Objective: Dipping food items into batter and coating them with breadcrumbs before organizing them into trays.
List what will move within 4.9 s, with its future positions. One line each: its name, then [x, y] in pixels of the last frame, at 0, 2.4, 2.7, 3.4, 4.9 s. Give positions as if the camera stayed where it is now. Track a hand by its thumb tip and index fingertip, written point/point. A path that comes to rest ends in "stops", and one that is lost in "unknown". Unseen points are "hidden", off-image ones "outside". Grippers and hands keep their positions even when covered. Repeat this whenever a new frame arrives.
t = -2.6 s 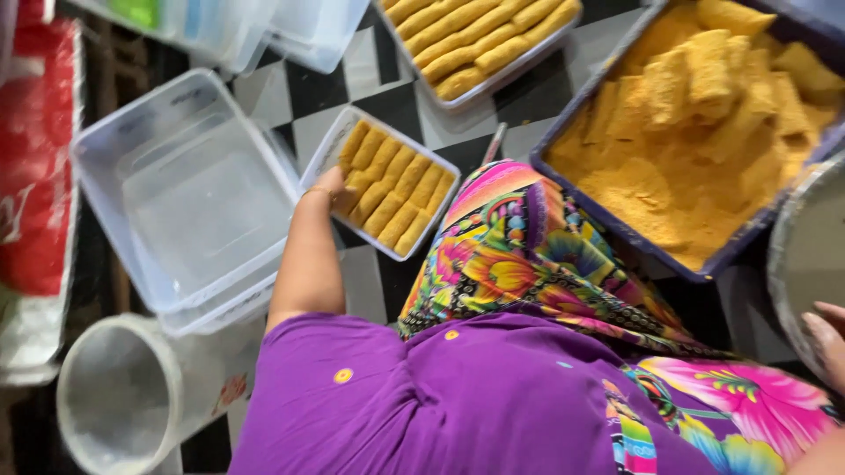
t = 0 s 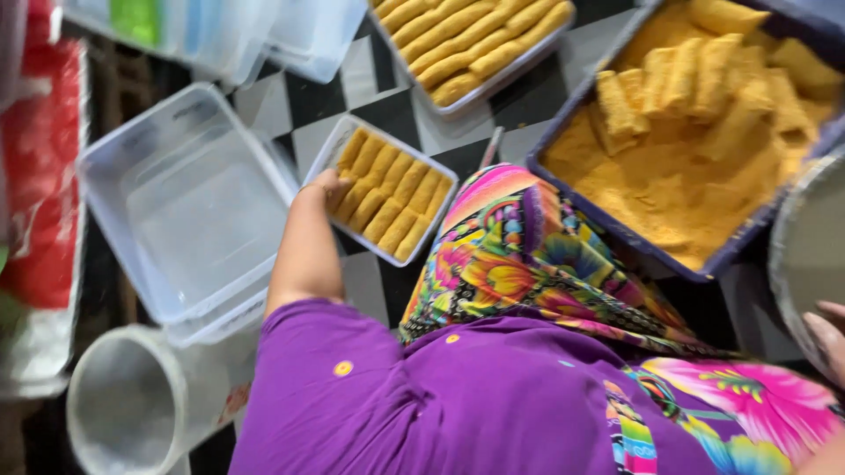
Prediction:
breaded roll: [335, 194] [329, 201] [336, 196] [318, 192] [318, 192]
breaded roll: hidden hidden hidden [674, 82] [641, 180]
left hand: [349, 184]/[340, 183] [326, 189]/[323, 179] [345, 181]/[333, 165] [683, 109]/[652, 80] [634, 198]/[643, 172]

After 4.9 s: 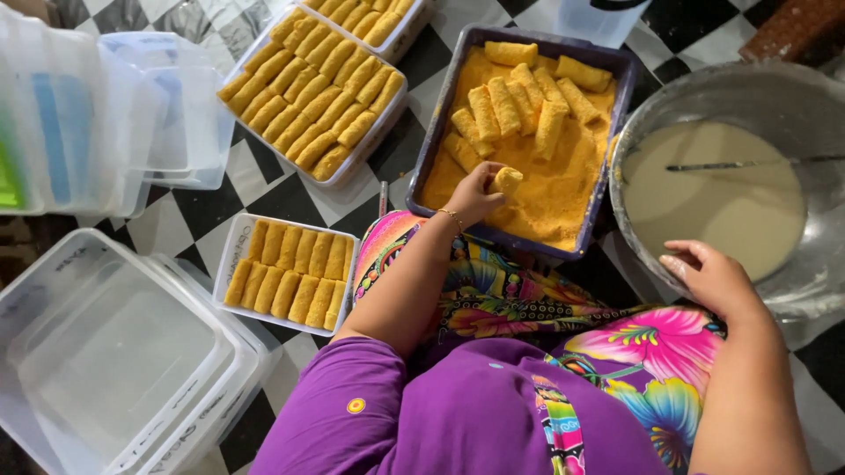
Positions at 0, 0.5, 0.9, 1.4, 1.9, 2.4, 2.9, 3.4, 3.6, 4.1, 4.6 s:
breaded roll: [503, 183] [499, 161] [317, 209] [338, 253] [341, 263] stops
breaded roll: hidden hidden hidden hidden [456, 132] [464, 155] [474, 152] [302, 251] [318, 253] [326, 261] [326, 261]
left hand: [503, 201]/[502, 176] [495, 172]/[489, 148] [325, 219]/[312, 197] [340, 260]/[328, 249] [439, 168]/[436, 160] [469, 165]/[457, 155] [470, 173]/[454, 136] [305, 260]/[303, 243] [315, 258]/[308, 245] [391, 192]/[394, 183] [467, 163]/[451, 156]

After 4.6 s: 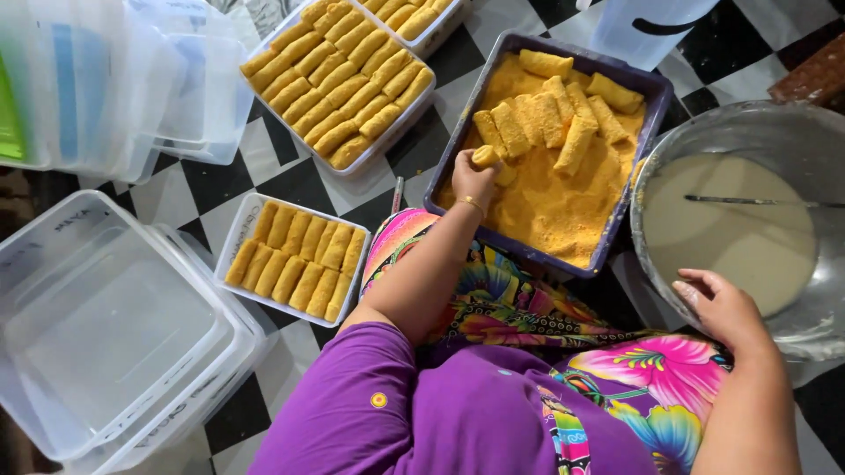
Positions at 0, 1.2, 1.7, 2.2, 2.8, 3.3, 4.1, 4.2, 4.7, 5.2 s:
breaded roll: [490, 161] [322, 236] [322, 246] stops
breaded roll: [488, 132] [488, 132] [487, 137] [484, 152] [282, 228] [298, 237] [308, 243] stops
breaded roll: [511, 129] [511, 129] [511, 129] [511, 129] [511, 129] [511, 129] [505, 162] [505, 165] [359, 188] [289, 231]
left hand: [496, 165]/[480, 156] [324, 236]/[315, 228] [496, 147]/[483, 142] [488, 165]/[469, 128] [291, 234]/[279, 219] [305, 228]/[300, 225] [506, 169]/[496, 158] [509, 179]/[500, 161] [363, 204]/[368, 174] [291, 237]/[289, 229]

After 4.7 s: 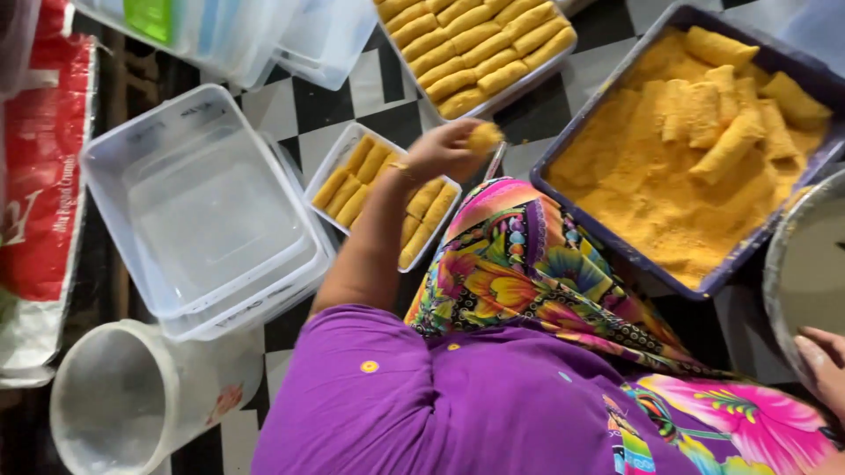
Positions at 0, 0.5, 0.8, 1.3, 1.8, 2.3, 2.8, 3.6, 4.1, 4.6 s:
breaded roll: [482, 137] [384, 169] [387, 179] stops
pair of breaded rolls: hidden hidden hidden [691, 110] [664, 167] [636, 186] [642, 155] [549, 110] [367, 157] [362, 157]
left hand: [474, 157]/[486, 128] [383, 175]/[382, 168] [514, 146]/[517, 137] [693, 104]/[658, 113] [665, 168]/[661, 152] [621, 195]/[628, 177] [646, 174]/[637, 159] [564, 126]/[552, 102] [364, 171]/[368, 156] [363, 163]/[359, 144]
right hand: [802, 344]/[802, 331] [804, 344]/[811, 334] [805, 353]/[818, 341] [807, 356]/[813, 342] [802, 350]/[807, 339] [798, 349]/[805, 338] [801, 338]/[804, 330] [808, 350]/[810, 340] [812, 362]/[819, 349] [815, 361]/[821, 349]

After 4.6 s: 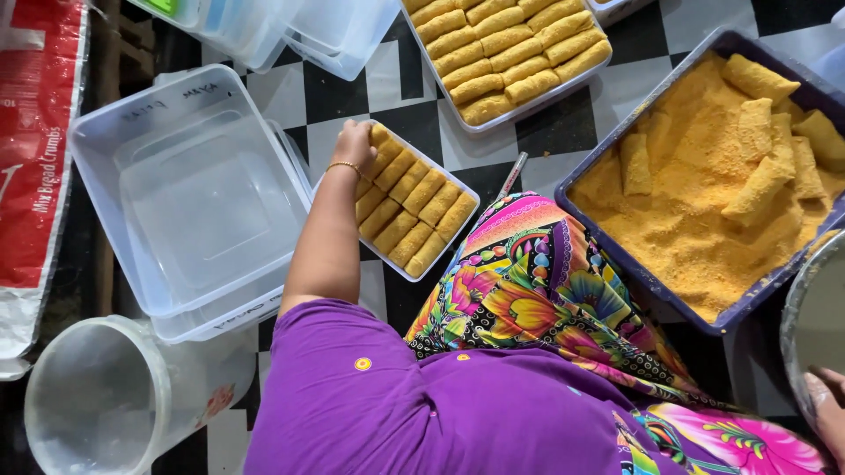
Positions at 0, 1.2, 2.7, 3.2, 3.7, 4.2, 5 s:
pair of breaded rolls: hidden hidden [675, 197] [686, 182] [723, 190] [702, 153] [418, 233]
left hand: [375, 151]/[372, 131] [426, 124]/[417, 110] [678, 199]/[652, 167] [679, 160]/[666, 155] [714, 211]/[725, 184] [705, 167]/[708, 130] [425, 248]/[427, 233]
right hand: [810, 382]/[816, 370] [802, 380]/[814, 370] [796, 375]/[802, 363] [800, 378]/[806, 365] [794, 379]/[798, 367] [791, 374]/[795, 364] [793, 370]/[789, 362]

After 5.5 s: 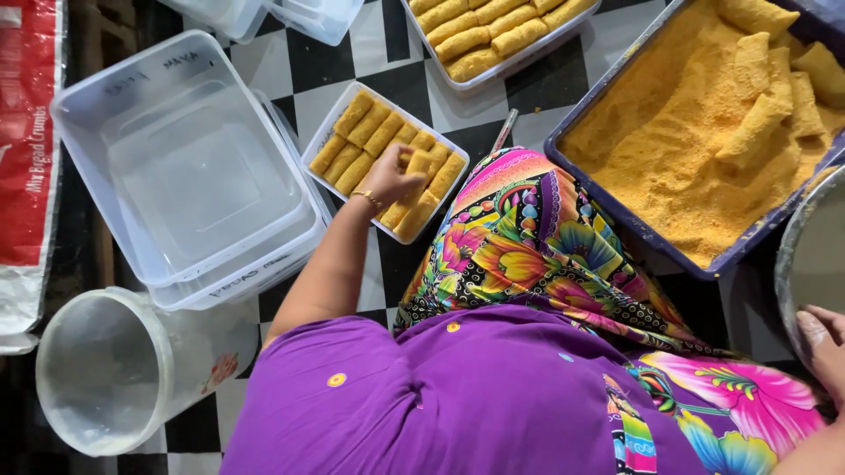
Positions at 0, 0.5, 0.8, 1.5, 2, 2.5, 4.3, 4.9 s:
pair of breaded rolls: [419, 172] [439, 158] [440, 154] [423, 187] stops
breaded roll: [823, 74] [823, 74] [823, 74] [803, 91] [753, 110] [706, 120] stops
breaded roll: [758, 16] [758, 16] [758, 16] [758, 16] [758, 16] [770, 2] [396, 213] [388, 234]
left hand: [422, 182]/[415, 155] [453, 169]/[451, 160] [457, 167]/[459, 156] [814, 118]/[835, 89] [790, 121]/[779, 94] [756, 19]/outside [392, 224]/[386, 215] [675, 135]/[626, 154]
right hand: [804, 320]/[805, 312] [800, 319]/[803, 309] [800, 328]/[810, 318] [784, 322]/[786, 308] [791, 320]/[793, 305] [797, 321]/[798, 308] [813, 337]/[821, 323] [806, 347]/[814, 334]

